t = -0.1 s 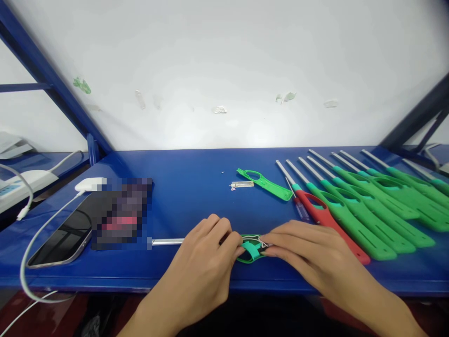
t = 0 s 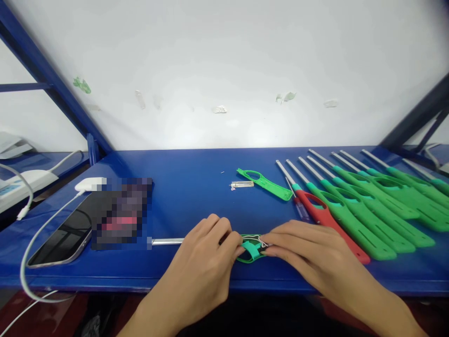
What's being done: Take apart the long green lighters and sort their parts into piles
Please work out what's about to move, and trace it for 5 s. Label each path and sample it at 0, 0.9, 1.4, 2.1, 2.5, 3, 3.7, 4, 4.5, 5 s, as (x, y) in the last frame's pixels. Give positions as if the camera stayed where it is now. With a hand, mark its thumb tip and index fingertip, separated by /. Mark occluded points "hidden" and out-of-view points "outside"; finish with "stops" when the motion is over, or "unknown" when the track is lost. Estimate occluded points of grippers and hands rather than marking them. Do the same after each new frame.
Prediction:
left hand: (233, 242)/(239, 256) (228, 239)/(245, 241) (231, 240)/(247, 244) (220, 237)/(246, 237) (217, 236)/(248, 234) (218, 237)/(247, 233) (232, 241)/(247, 238) (226, 239)/(248, 239) (241, 251)/(246, 244) (242, 244)/(244, 245)
right hand: (270, 248)/(260, 244) (267, 249)/(259, 245) (266, 248)/(259, 246) (265, 250)/(261, 250) (266, 250)/(260, 249) (266, 251)/(259, 252) (266, 251)/(261, 252) (265, 251)/(260, 251) (269, 255)/(260, 253) (272, 253)/(252, 247)

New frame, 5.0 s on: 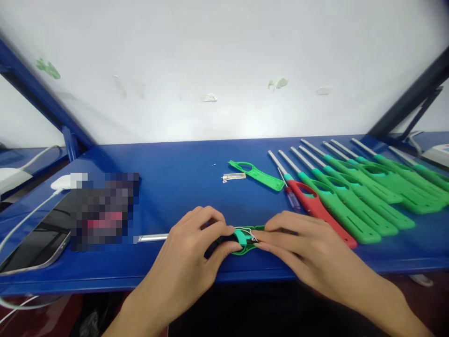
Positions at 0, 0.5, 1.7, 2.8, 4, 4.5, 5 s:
opened long green lighter: (234, 238) (235, 238) (228, 239) (227, 235) (226, 238) (222, 243) (221, 247)
small clear fuel canister: (234, 177) (234, 177) (234, 177) (234, 177) (229, 175) (263, 215) (277, 263)
left hand: (234, 237)/(237, 238) (234, 236)/(238, 237) (196, 236)/(211, 239) (198, 234)/(222, 222) (194, 233)/(218, 216) (204, 241)/(230, 238) (230, 233)/(244, 241)
right hand: (264, 244)/(244, 239) (263, 242)/(250, 239) (267, 233)/(255, 232) (250, 189)/(226, 186) (224, 189)/(220, 181) (230, 221)/(236, 233) (245, 233)/(228, 235)

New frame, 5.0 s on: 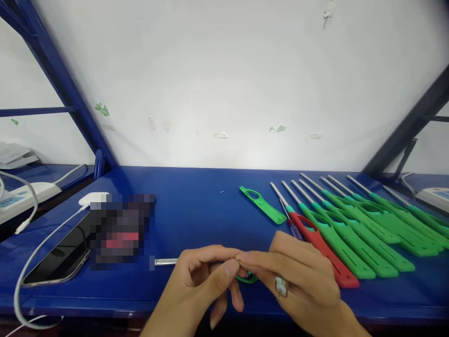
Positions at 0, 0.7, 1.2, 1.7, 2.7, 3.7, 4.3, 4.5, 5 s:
small clear fuel canister: (282, 285) (262, 240) (248, 258) (240, 263) (248, 263) (278, 255) (267, 258) (267, 259) (263, 258)
left hand: (243, 256)/(253, 268) (229, 248)/(234, 256) (230, 250)/(230, 267) (228, 258)/(226, 276) (235, 259)/(237, 282) (244, 276)/(252, 257) stops
right hand: (255, 259)/(240, 259) (249, 254)/(238, 221) (240, 262)/(221, 247) (240, 261)/(217, 245) (255, 252)/(230, 253) (268, 252)/(260, 261) (267, 250)/(255, 258) (267, 249)/(255, 259) (266, 245)/(254, 256)

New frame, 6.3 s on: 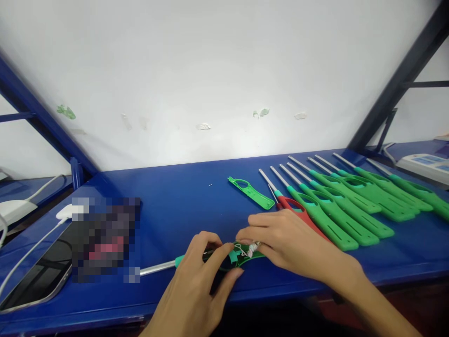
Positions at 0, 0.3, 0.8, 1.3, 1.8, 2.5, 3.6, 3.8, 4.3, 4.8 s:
opened long green lighter: (226, 256) (226, 255) (228, 258) (230, 257) (231, 257) (232, 260) (230, 265) (227, 267) stops
small clear fuel canister: (257, 246) (257, 244) (256, 244) (256, 241) (257, 242) (262, 233) (261, 245) (253, 221) (250, 241) (251, 248)
left hand: (230, 262)/(237, 246) (231, 263)/(235, 247) (236, 264)/(237, 251) (236, 266)/(239, 251) (238, 268)/(243, 250) (242, 277)/(245, 254) (222, 253)/(235, 246) (218, 251)/(231, 242) (214, 248)/(230, 247) (220, 253)/(235, 254)
right hand: (255, 235)/(242, 245) (259, 232)/(242, 241) (260, 230)/(240, 237) (259, 226)/(241, 233) (257, 224)/(240, 232) (258, 216)/(246, 226) (239, 240)/(236, 239) (235, 249)/(241, 223) (236, 251)/(234, 245) (237, 263)/(233, 249)

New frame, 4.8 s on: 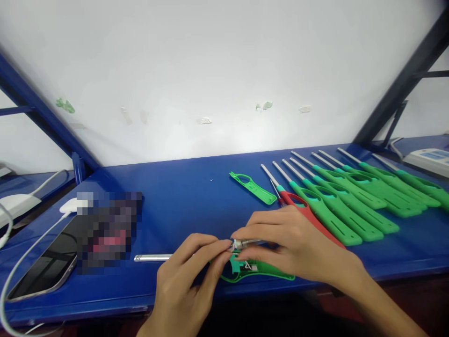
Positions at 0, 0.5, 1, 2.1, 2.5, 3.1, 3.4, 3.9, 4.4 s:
small clear fuel canister: (253, 243) (258, 245) (257, 248) (258, 252) (259, 253) (259, 254) (254, 243) (251, 245) (251, 246)
right hand: (238, 257)/(234, 244) (240, 254)/(238, 247) (239, 258)/(238, 250) (239, 256)/(239, 253) (239, 256)/(243, 256) (240, 257)/(241, 257) (239, 251)/(237, 239) (242, 251)/(235, 244) (241, 255)/(234, 243)

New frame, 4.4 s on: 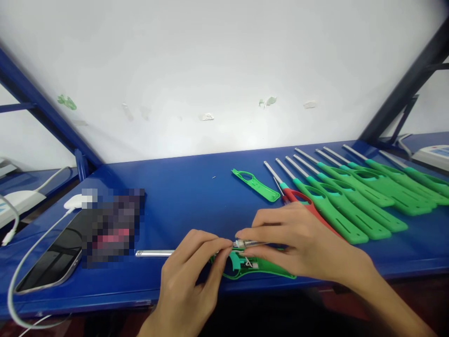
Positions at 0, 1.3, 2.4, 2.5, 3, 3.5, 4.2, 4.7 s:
opened long green lighter: (229, 258) (227, 258) (235, 256) (235, 256) (234, 256) (227, 249) stops
small clear fuel canister: (255, 243) (256, 238) (280, 250) (280, 251) (278, 256) (269, 246) (266, 244) (266, 240)
left hand: (223, 246)/(236, 249) (221, 242)/(231, 244) (240, 257)/(247, 245) (240, 257)/(248, 247) (250, 269)/(247, 248) (237, 254)/(239, 242) (237, 254)/(247, 236) (232, 253)/(247, 243)
right hand: (244, 252)/(237, 240) (244, 253)/(240, 238) (269, 261)/(268, 261) (270, 260)/(267, 260) (268, 259)/(280, 272) (274, 247)/(263, 257) (277, 248)/(273, 260) (276, 240)/(263, 254)

